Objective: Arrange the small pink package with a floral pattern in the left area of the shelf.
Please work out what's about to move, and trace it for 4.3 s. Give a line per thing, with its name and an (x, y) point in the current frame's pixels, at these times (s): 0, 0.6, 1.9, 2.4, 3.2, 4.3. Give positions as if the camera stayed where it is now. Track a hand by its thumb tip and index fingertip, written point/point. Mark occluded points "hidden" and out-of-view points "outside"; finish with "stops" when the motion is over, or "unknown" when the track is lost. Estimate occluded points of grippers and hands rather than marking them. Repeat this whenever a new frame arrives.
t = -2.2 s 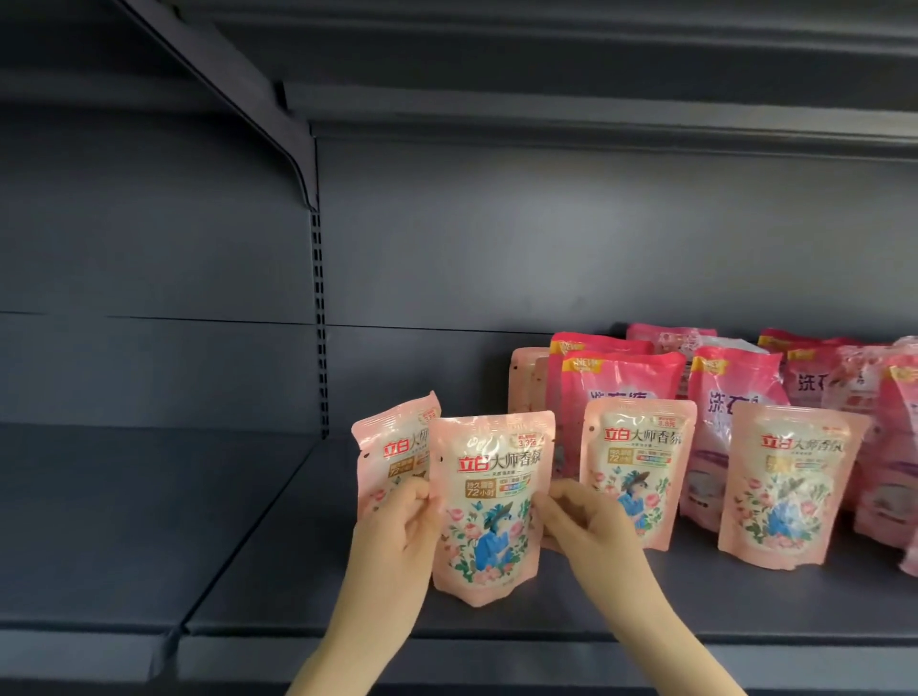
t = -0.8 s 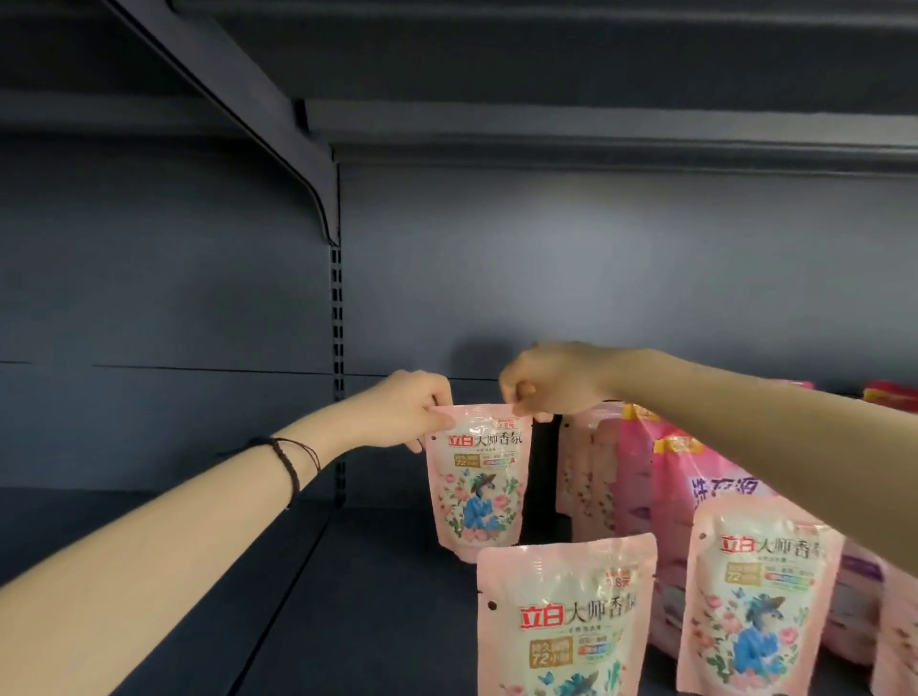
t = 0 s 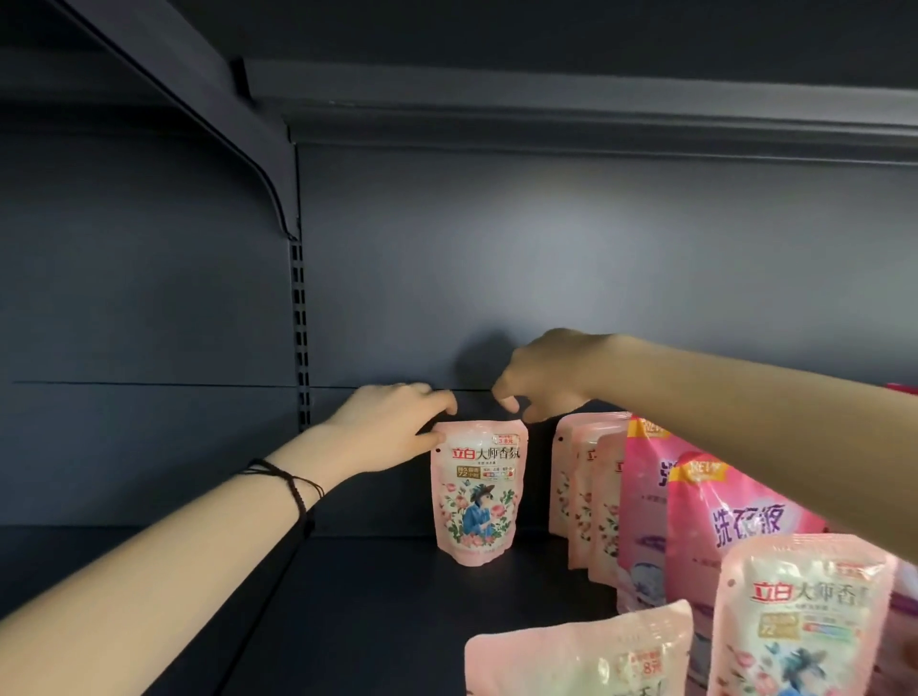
small pale pink floral pouch: (585, 663) (585, 663) (481, 517) (473, 534) (473, 516) (473, 516)
small pale pink floral pouch: (796, 629) (796, 629) (796, 629) (796, 629) (796, 629) (528, 627)
left hand: (450, 429)/(457, 403) (445, 504)/(483, 551) (445, 476)/(453, 487) (440, 490)/(446, 497) outside (460, 638)/(486, 646)
right hand: (521, 414)/(512, 407) (632, 476)/(592, 486) (526, 512)/(512, 517) (520, 542)/(514, 532) outside/(721, 689) (602, 638)/(601, 670)

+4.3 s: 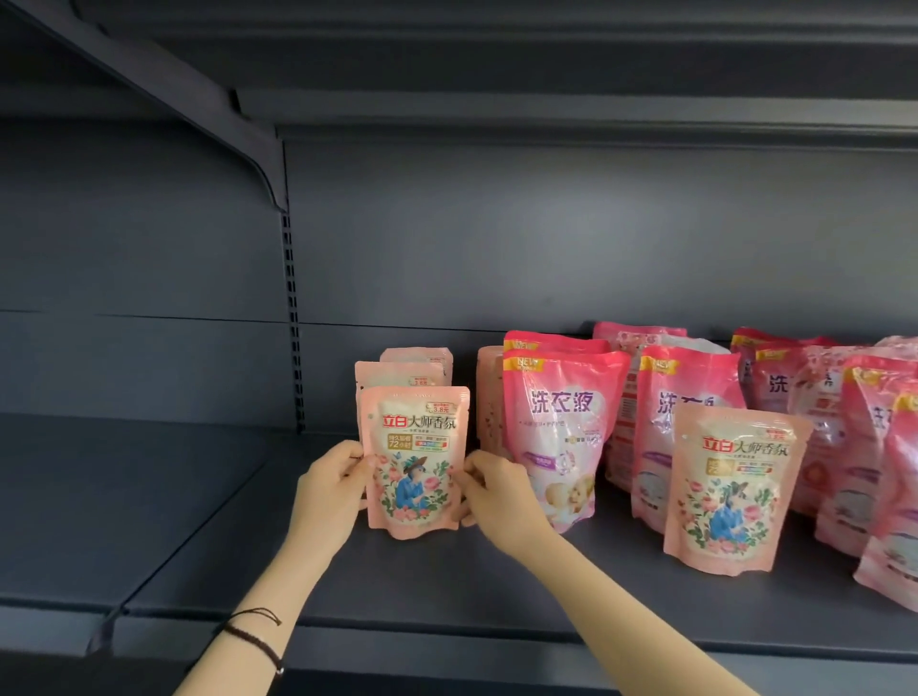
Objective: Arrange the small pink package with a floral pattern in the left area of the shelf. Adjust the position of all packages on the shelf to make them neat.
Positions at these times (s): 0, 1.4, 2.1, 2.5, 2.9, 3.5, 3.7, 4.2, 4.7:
hot pink baby detergent pouch: hidden outside outside outside outside outside outside (768, 501) (778, 499)
left hand: (366, 458)/(381, 464) outside outside outside outside outside outside (699, 482)/(716, 495) (718, 422)/(693, 416)
right hand: (460, 469)/(457, 487) outside outside outside outside outside outside (836, 528)/(835, 546) (889, 458)/(892, 437)

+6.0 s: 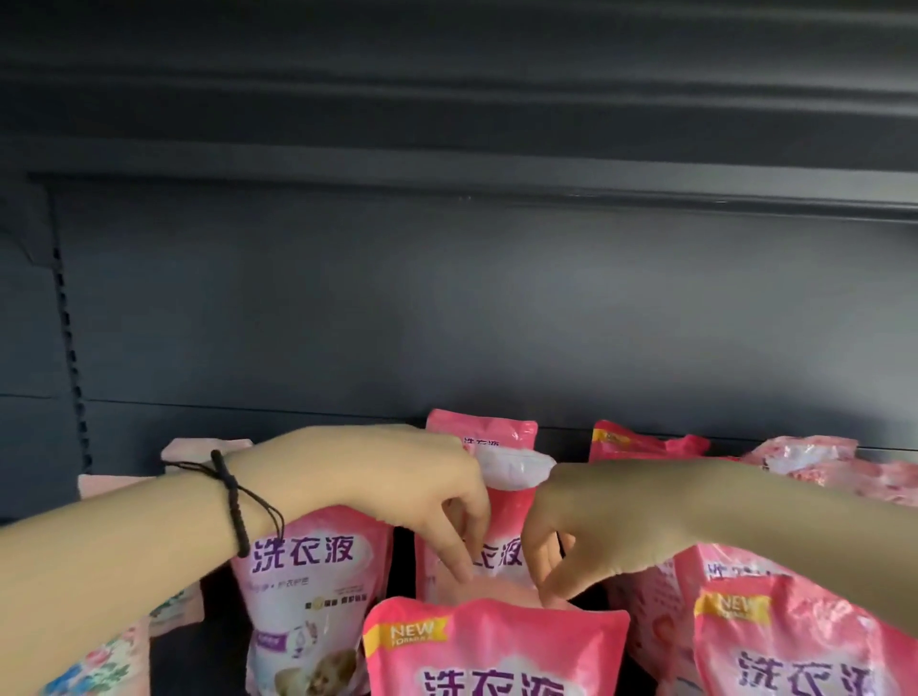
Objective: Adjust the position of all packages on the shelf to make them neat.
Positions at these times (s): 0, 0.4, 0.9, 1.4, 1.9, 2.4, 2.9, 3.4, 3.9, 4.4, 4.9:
small pale pink floral pouch: (495, 591) (516, 564) (474, 399) (74, 455) (10, 681) (7, 683) outside stops
left hand: (479, 548)/(469, 526) (487, 525)/(475, 533) (429, 309)/(452, 316) outside/(20, 313) outside/(7, 581) outside outside/(104, 691) outside outside outside outside
right hand: (529, 594)/(540, 596) (547, 515)/(559, 536) (513, 279)/(515, 293) (131, 388)/(80, 402) (57, 620)/(23, 639) (64, 646)/(59, 679) outside outside outside outside outside

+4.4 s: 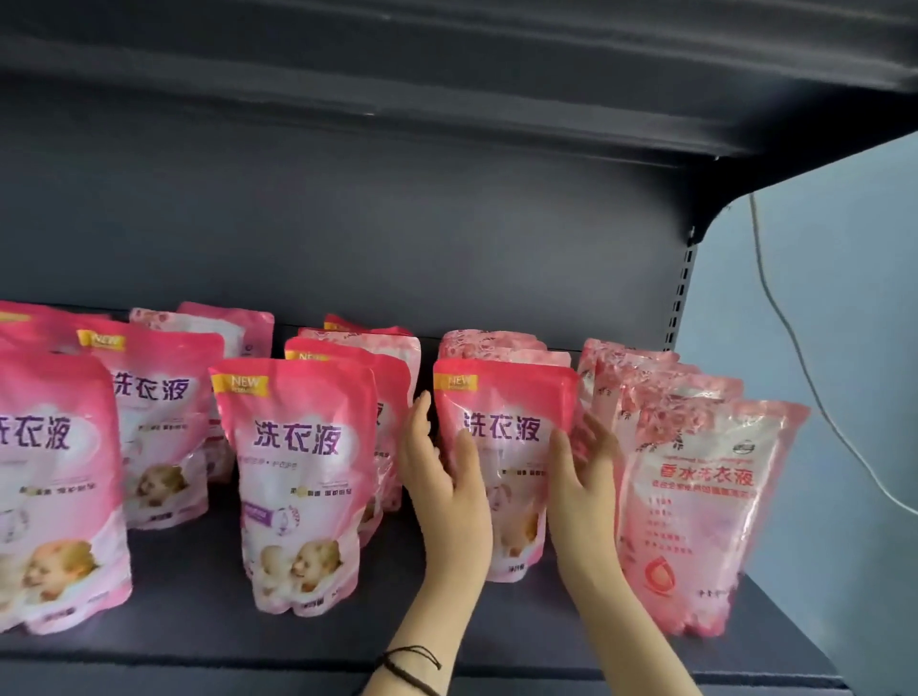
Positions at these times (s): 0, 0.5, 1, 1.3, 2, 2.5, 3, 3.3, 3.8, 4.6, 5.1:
hot pink baby detergent pouch: (505, 466) (516, 472) (445, 446) (145, 481) (1, 498) (64, 482) (17, 489) (26, 455) stops
pink and white perfumed detergent pouch: (376, 344) (376, 344) (376, 344) (376, 344) (376, 344) (376, 344) (376, 344) (376, 344) (376, 344) (367, 325) (417, 207)
left hand: (466, 429)/(432, 391) (450, 437)/(466, 442) (330, 388)/(358, 401) outside/(1, 431) outside outside outside outside/(6, 332) (289, 320)/(303, 313) (337, 274)/(329, 276) (367, 74)/(363, 95)
right hand: (554, 428)/(571, 408) (575, 432)/(554, 455) (538, 393)/(504, 450) (241, 431)/(205, 493) (58, 448)/(18, 486) (110, 436)/(76, 474) (73, 423)/(61, 395) (76, 386)/(87, 377) (357, 329)/(351, 329) (387, 272)/(394, 277) (453, 142)/(445, 163)

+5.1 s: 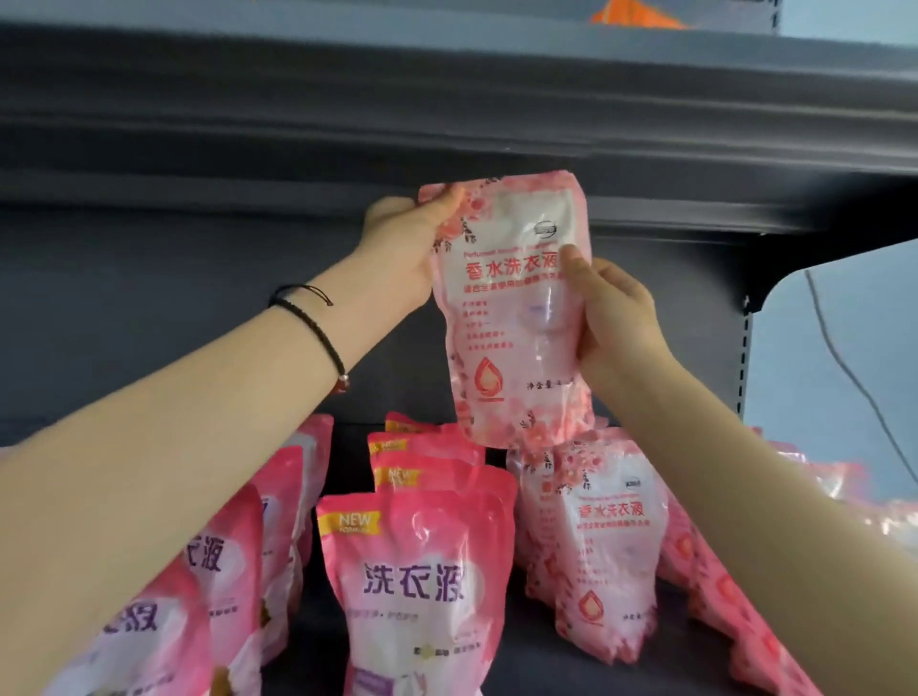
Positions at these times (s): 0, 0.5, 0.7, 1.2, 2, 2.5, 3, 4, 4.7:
pink and white perfumed detergent pouch: (512, 311) (668, 547) (655, 588) (636, 603) stops
pink and white perfumed detergent pouch: (265, 443) (265, 443) (265, 443) (265, 443) (265, 443) (265, 443) (265, 443) (253, 391) (236, 333)
left hand: (468, 194)/(458, 211) (620, 397)/(600, 431) (616, 452)/(607, 477) (597, 557)/(591, 535) (697, 468)/(668, 413) (243, 474)/(266, 422) (113, 402)/(134, 403) (231, 327)/(252, 335) (170, 185)/(191, 190)
right hand: (560, 252)/(552, 272) (740, 479)/(734, 514) (712, 523)/(705, 558) (670, 596)/(682, 573) (695, 459)/(669, 436) (463, 459)/(437, 408) (219, 433)/(240, 421) (285, 322)/(282, 328) (255, 226)/(256, 234)

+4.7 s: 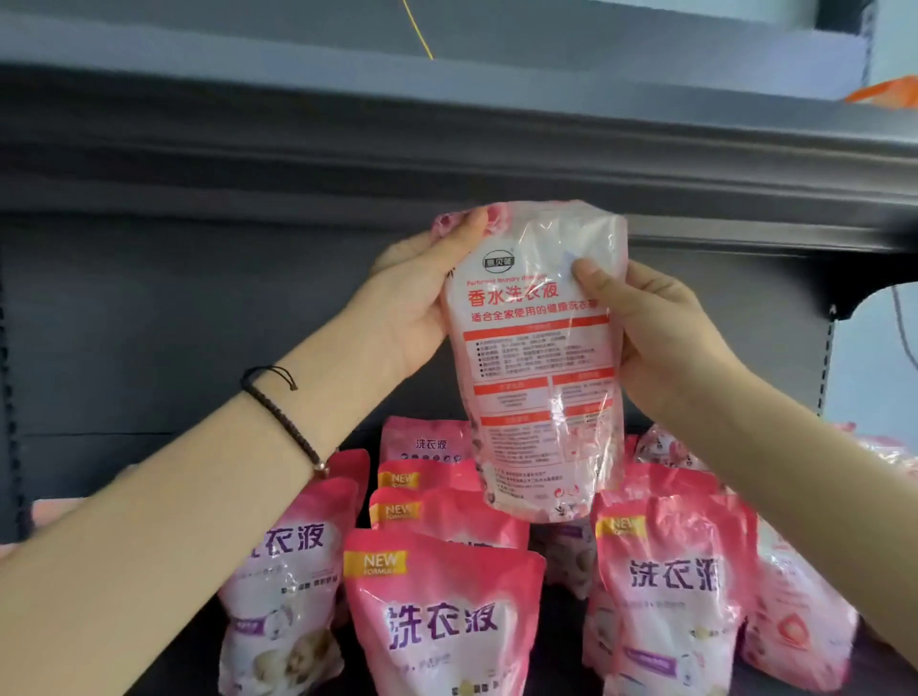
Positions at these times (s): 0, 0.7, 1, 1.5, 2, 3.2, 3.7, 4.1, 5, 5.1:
pink and white perfumed detergent pouch: (538, 359) (873, 503) (902, 589) outside (909, 646) (805, 593) (816, 597) (812, 599) (812, 599) hidden
left hand: (489, 224)/(497, 227) (872, 449)/(879, 434) (915, 525)/outside outside (909, 634)/(843, 578) (880, 660)/(823, 558) (882, 661)/(887, 573) (912, 619)/(848, 595) (432, 560)/(407, 506) (345, 553)/(340, 490)
right hand: (577, 264)/(558, 269) outside outside outside outside (865, 667)/(890, 582) outside/(890, 606) outside/(874, 581) (577, 573)/(521, 515) (503, 557)/(457, 499)

